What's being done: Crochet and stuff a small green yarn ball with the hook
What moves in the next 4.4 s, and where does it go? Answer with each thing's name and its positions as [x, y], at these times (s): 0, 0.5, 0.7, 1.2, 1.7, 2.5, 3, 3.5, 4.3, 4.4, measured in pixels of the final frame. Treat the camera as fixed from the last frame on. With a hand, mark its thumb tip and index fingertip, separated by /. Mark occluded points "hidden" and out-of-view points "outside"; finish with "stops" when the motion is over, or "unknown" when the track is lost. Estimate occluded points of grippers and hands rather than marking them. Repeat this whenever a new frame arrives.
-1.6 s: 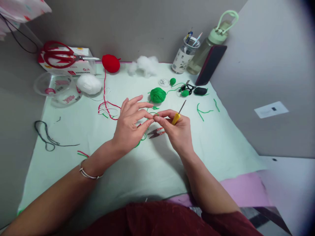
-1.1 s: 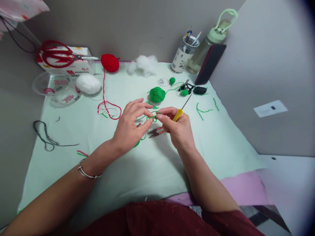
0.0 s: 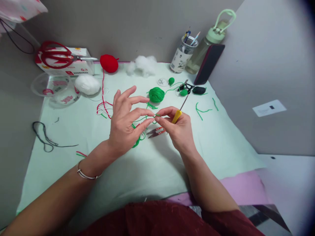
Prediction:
yellow-handled crochet hook: [177, 116] [177, 116] [190, 114] [188, 129] [187, 132] [184, 117] [190, 121] [200, 136] [184, 159] [201, 144]
green yarn strand with crochet stitches: [155, 118] [155, 119] [152, 116] [151, 116] [156, 119] [161, 121] [161, 130] [166, 126] [164, 123] [167, 128]
left hand: [151, 116]/[153, 117] [151, 118]/[152, 123] [148, 116]/[147, 120] [149, 115]/[146, 118] [156, 118]/[152, 124] [160, 122]/[156, 121] [126, 81]/[150, 117] [168, 125]/[167, 107] [170, 129]/[166, 109] [168, 126]/[168, 112]
right hand: [153, 116]/[158, 117] [158, 111]/[158, 114] [194, 97]/[168, 112] [164, 121]/[164, 121] [164, 122]/[164, 123] [167, 114]/[166, 115] [173, 120]/[170, 122] [173, 127]/[169, 123] [169, 131]/[162, 127] [175, 129]/[170, 124]

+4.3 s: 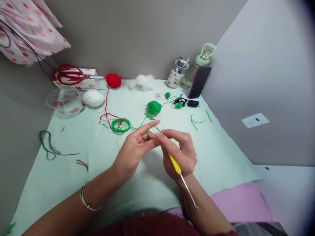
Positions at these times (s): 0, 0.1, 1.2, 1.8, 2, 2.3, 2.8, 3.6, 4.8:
yellow-handled crochet hook: [175, 164] [187, 150] [199, 140] [190, 140] [194, 134] [186, 136] [193, 138] [184, 158] [187, 131]
left hand: [163, 138]/[161, 121] [161, 135]/[162, 124] [158, 132]/[159, 122] [160, 132]/[156, 119] [157, 129]/[155, 120] [160, 134]/[160, 123] [157, 130]/[159, 124] stops
right hand: [162, 139]/[156, 136] [168, 138]/[162, 134] [174, 135]/[166, 133] [170, 134]/[163, 133] [176, 130]/[169, 130] [169, 131]/[163, 131] [172, 133]/[165, 130] [163, 141]/[154, 137] [173, 129]/[166, 131]

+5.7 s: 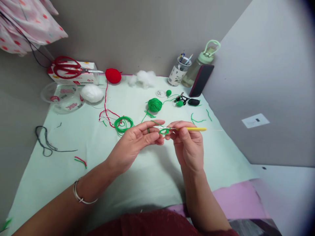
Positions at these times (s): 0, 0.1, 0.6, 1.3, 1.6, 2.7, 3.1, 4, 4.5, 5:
yellow-handled crochet hook: [193, 129] [193, 130] [193, 126] [195, 135] [192, 135] [177, 160] [191, 140] [194, 143] [187, 140] [191, 133]
green yarn strand with crochet stitches: [165, 132] [164, 132] [171, 132] [163, 135] [161, 135] [157, 132] stops
left hand: [162, 131]/[165, 122] [162, 132]/[164, 123] [163, 139]/[169, 126] [162, 130]/[166, 122] [163, 135]/[164, 120] [161, 133]/[161, 121] [162, 135]/[163, 122] [161, 133]/[160, 118] [164, 135]/[162, 120] [160, 133]/[161, 121]
right hand: [181, 127]/[176, 128] [180, 127]/[175, 128] [188, 123]/[181, 126] [177, 133]/[172, 133] [176, 133]/[170, 133] [164, 141]/[157, 136] [166, 135]/[158, 132] [170, 137]/[162, 134] [169, 133]/[161, 131] [175, 130]/[167, 130]

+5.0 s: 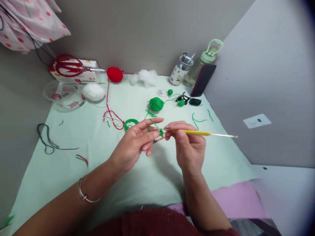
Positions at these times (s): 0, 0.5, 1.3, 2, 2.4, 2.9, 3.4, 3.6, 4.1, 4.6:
yellow-handled crochet hook: [195, 132] [169, 160] [198, 128] [202, 140] [173, 156] [195, 131] [203, 136] [191, 138] [195, 130] [188, 153]
right hand: [178, 129]/[170, 128] [164, 139]/[155, 135] [182, 127]/[173, 127] [177, 134]/[169, 130] [163, 137]/[156, 132] [177, 128]/[169, 129] [179, 132]/[170, 129] [173, 131]/[165, 129] [179, 128]/[170, 128] [167, 138]/[159, 134]

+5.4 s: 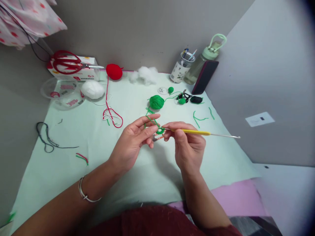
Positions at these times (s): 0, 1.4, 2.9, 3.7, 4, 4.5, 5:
yellow-handled crochet hook: [194, 132] [197, 131] [200, 126] [188, 150] [190, 137] [191, 131] [186, 156]
right hand: [177, 128]/[169, 127] [182, 128]/[176, 127] [189, 124]/[181, 126] [170, 136]/[163, 133] [171, 131]/[164, 129] [176, 127]/[169, 127] [165, 139]/[158, 134]

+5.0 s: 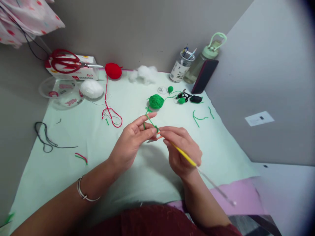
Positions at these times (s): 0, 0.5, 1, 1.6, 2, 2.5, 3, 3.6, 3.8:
yellow-handled crochet hook: [186, 156] [191, 132] [199, 138] [191, 139] [195, 130] [185, 158] [192, 133] [189, 134] [196, 127]
green yarn strand with crochet stitches: [157, 128] [161, 132] [159, 132] [162, 132] [158, 129] [158, 129] [161, 131] stops
left hand: [159, 127]/[157, 114] [166, 132]/[163, 119] [161, 130]/[161, 117] [166, 131]/[163, 118] [161, 126]/[161, 118] [161, 128]/[160, 117] [165, 132]/[165, 119] [163, 128]/[164, 120] [161, 126]/[162, 122]
right hand: [165, 139]/[158, 134] [173, 130]/[165, 129] [175, 134]/[167, 129] [167, 133]/[161, 129] [178, 127]/[170, 126] [166, 138]/[159, 132] [175, 129]/[167, 127] [174, 128]/[168, 126] [182, 127]/[172, 127]

